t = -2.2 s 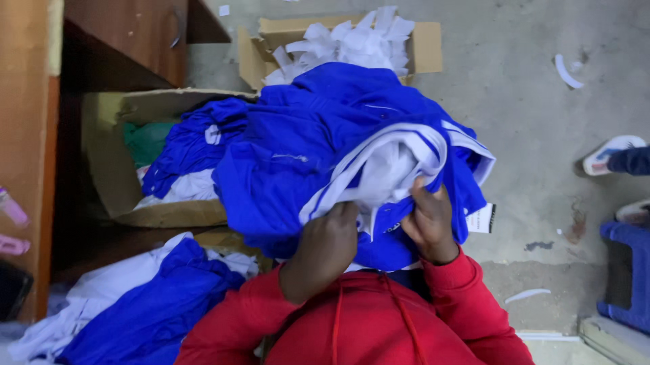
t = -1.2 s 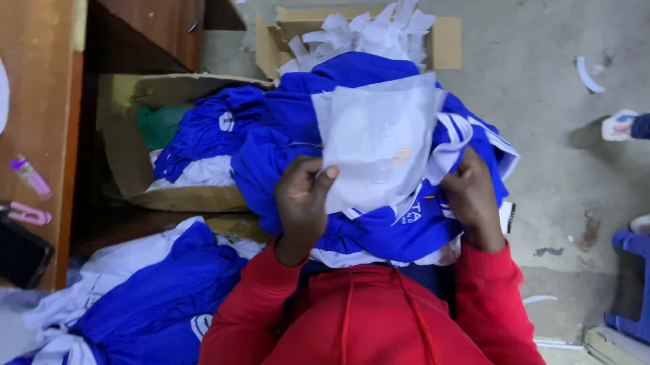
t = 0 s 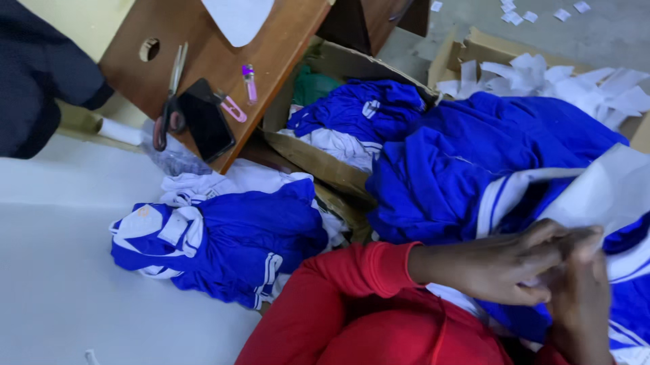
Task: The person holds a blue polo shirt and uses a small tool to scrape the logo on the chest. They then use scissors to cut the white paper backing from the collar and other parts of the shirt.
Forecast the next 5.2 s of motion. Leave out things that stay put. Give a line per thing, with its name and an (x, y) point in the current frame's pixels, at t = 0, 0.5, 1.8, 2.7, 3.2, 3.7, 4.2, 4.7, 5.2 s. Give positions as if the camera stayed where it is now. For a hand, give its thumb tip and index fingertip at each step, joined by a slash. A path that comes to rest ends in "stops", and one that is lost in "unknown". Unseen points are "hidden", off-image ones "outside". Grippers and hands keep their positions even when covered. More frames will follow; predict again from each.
blue polo shirt: (498, 193) (497, 198) (520, 217) (507, 203) (502, 202) (534, 203) (530, 213) (631, 203) (596, 210)
black-handled scissors: (171, 101) (176, 85) (449, 281) (520, 277) (540, 266) (546, 244) (506, 259) (480, 241) (511, 282)
white backing paper: (604, 193) (572, 213) (649, 239) outside (632, 269) (620, 271) (598, 290) (637, 171) outside
left hand: (549, 296)/(591, 243) (162, 111)/(154, 113) (412, 312)/(424, 301) (474, 310)/(475, 289) (499, 302)/(500, 283) (482, 268)/(488, 253) (428, 236)/(443, 224) (442, 272)/(452, 261) (463, 308)/(463, 298)
right hand: (549, 257)/(551, 243) (513, 247)/(514, 255) (613, 263)/(586, 244) (566, 290)/(559, 301) (542, 292)/(567, 331) (582, 279)/(569, 258) (574, 291)/(572, 268) outside outside

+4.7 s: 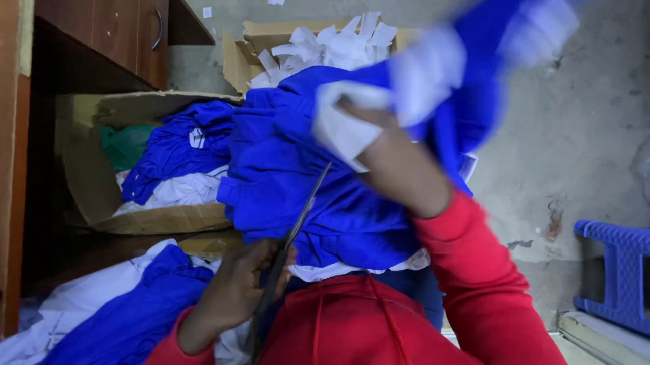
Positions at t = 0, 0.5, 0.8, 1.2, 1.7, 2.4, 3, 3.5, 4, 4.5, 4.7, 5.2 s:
blue polo shirt: (355, 152) (352, 162) (364, 164) (355, 167) (342, 163) (342, 159) (351, 160) (308, 146) (311, 157) (303, 163) stops
black-handled scissors: (287, 243) (343, 251) (363, 240) (357, 231) (353, 218) (331, 217) (290, 220) (232, 156) (255, 137) (305, 262) (301, 259) (309, 241)
white backing paper: (343, 127) (458, 132) (484, 140) (439, 144) (412, 160) (398, 195) (406, 183) (290, 96) (368, 153) (371, 153) (370, 156) (353, 192)
left hand: (289, 280)/(293, 264) (332, 290)/(330, 281) (352, 281)/(350, 273) (351, 272)/(351, 248) (345, 259)/(342, 243) (314, 258)/(312, 243) (258, 255)/(265, 229) (261, 206)/(237, 173) (280, 166)/(264, 160) (297, 303)/(294, 289) (292, 303)/(292, 288) (299, 284)/(289, 270)
right hand: (390, 133)/(388, 111) (441, 156)/(455, 136) (470, 157)/(484, 133) (431, 161)/(439, 131) (404, 186)/(402, 166) (398, 191)/(392, 163) (396, 180)/(404, 194) (294, 232)/(286, 215) (368, 174)/(380, 182) (369, 170)/(372, 190) (366, 175)/(365, 185) (338, 219)/(332, 210)

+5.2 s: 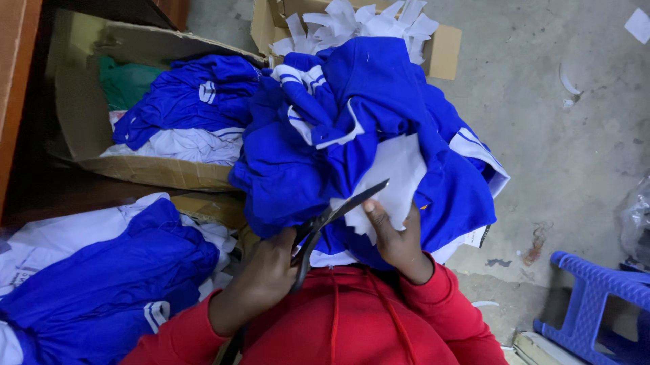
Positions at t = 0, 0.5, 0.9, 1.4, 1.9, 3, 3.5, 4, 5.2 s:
blue polo shirt: (340, 137) (339, 134) (345, 131) (351, 136) (354, 141) (344, 147) (128, 257) (114, 283) (114, 283)
black-handled scissors: (323, 221) (324, 218) (303, 216) (289, 241) (284, 249) (344, 109) outside outside (358, 143)
white backing paper: (391, 182) (378, 197) (384, 210) (375, 214) (380, 224) (366, 226) (461, 223) (508, 149) hidden
left hand: (305, 264)/(296, 247) (306, 262)/(302, 249) (271, 247)/(266, 230) (258, 285)/(261, 262) (246, 295)/(248, 291) (358, 148)/(328, 111) outside (152, 226)/(146, 207) (379, 204)/(372, 195)
right hand: (369, 207)/(363, 196) (357, 219)/(357, 227) (412, 216)/(379, 193) (368, 201)/(366, 198) (364, 219)/(361, 211) (352, 221)/(355, 224) (449, 226)/(440, 224) (589, 143)/(506, 136) (438, 183)/(446, 177)

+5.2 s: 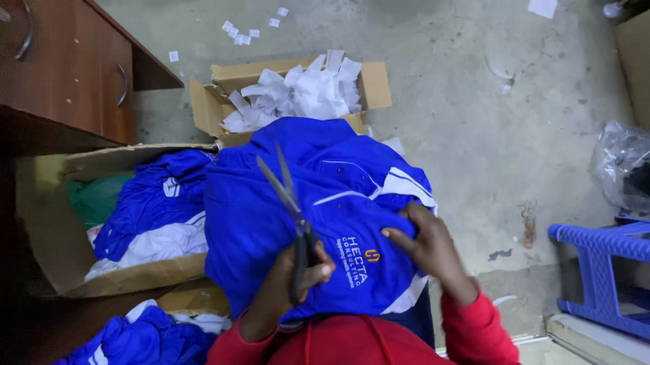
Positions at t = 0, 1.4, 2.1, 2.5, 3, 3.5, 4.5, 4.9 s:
blue polo shirt: (320, 223) (278, 287) (279, 256) (280, 261) (261, 245) (280, 221) (283, 241) (291, 226)
black-handled scissors: (300, 221) (208, 270) (165, 219) (244, 181) (287, 240) (290, 148) (217, 221) (233, 186)
white backing paper: hidden hidden (282, 280) (299, 251) (346, 233) (326, 226) (316, 233) (334, 205)
left hand: (330, 274)/(326, 265) (274, 323)/(272, 293) (222, 262)/(231, 253) (250, 227)/(239, 216) (303, 269)/(288, 260) (286, 195)/(280, 177) (305, 249)/(280, 235) (288, 228)/(279, 218)
right hand: (384, 237)/(393, 228) (312, 313)/(300, 311) (295, 278)/(327, 287) (357, 270)/(357, 260) (384, 208)/(380, 201) (383, 256)/(386, 254) (334, 294)/(340, 290) (340, 264)/(343, 246)

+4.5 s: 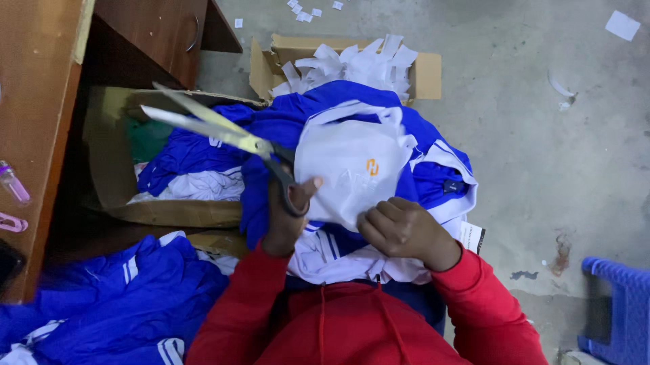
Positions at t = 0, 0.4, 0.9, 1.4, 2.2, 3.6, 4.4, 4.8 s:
black-handled scissors: (260, 147) (278, 118) (272, 134) (297, 144) (320, 258) (353, 200) (329, 200) (330, 229)
white backing paper: (350, 172) (370, 153) (364, 166) (373, 165) (378, 151) (392, 153) (390, 178) (435, 179)
left hand: (338, 187)/(314, 172) (322, 167)/(315, 158) (325, 189)/(325, 177) (345, 165)/(341, 153) (307, 309)/(307, 311) (362, 234)/(356, 246) (292, 218)/(287, 217) (319, 251)/(305, 239)
right hand: (362, 229)/(366, 230) (367, 211)/(372, 193) (386, 188)/(391, 209) (373, 172)/(364, 189) (382, 145)/(369, 148) (384, 186)/(378, 179) (436, 172)/(395, 159) (411, 209)/(417, 178)

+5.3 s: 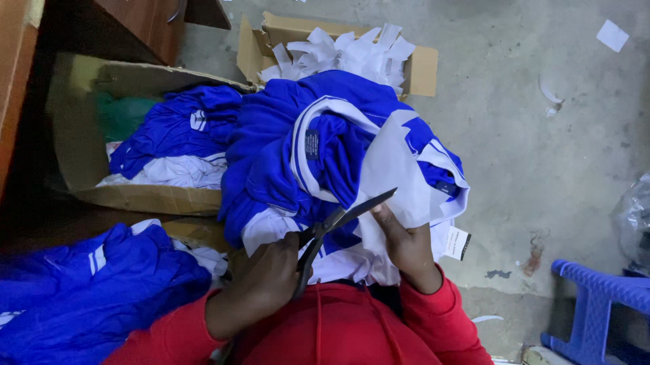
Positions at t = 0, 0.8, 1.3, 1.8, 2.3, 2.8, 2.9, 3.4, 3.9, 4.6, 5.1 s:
blue polo shirt: (300, 162) (299, 163) (306, 160) (303, 165) (301, 171) (297, 174) (300, 174) (297, 158) (263, 185) (120, 275) (120, 275)
black-handled scissors: (327, 225) (327, 223) (307, 223) (313, 241) (306, 241) (311, 236) (311, 234) (282, 182) (212, 191) (232, 155) (246, 130)
white backing paper: (394, 182) (376, 197) (392, 213) (410, 189) (375, 212) (347, 237) (345, 235) (335, 222) (363, 215) (415, 125) (388, 19)
left hand: (309, 273)/(300, 261) (316, 274)/(314, 273) (261, 245)/(264, 241) (298, 273)/(282, 262) (288, 282)/(284, 277) (294, 280)/(285, 259) (297, 281)/(286, 266) (302, 215)/(284, 208) (230, 222)/(222, 191) (101, 204)/(80, 195) (282, 175)/(276, 169)
right hand: (379, 210)/(375, 191) (345, 240)/(341, 227) (361, 231)/(362, 202) (404, 198)/(402, 188) (374, 223)/(371, 207) (348, 243)/(344, 230) (343, 242)/(336, 232) (326, 234)/(330, 214) (371, 210)/(369, 213) (421, 108)/(419, 107) (398, 9)/(401, 23)

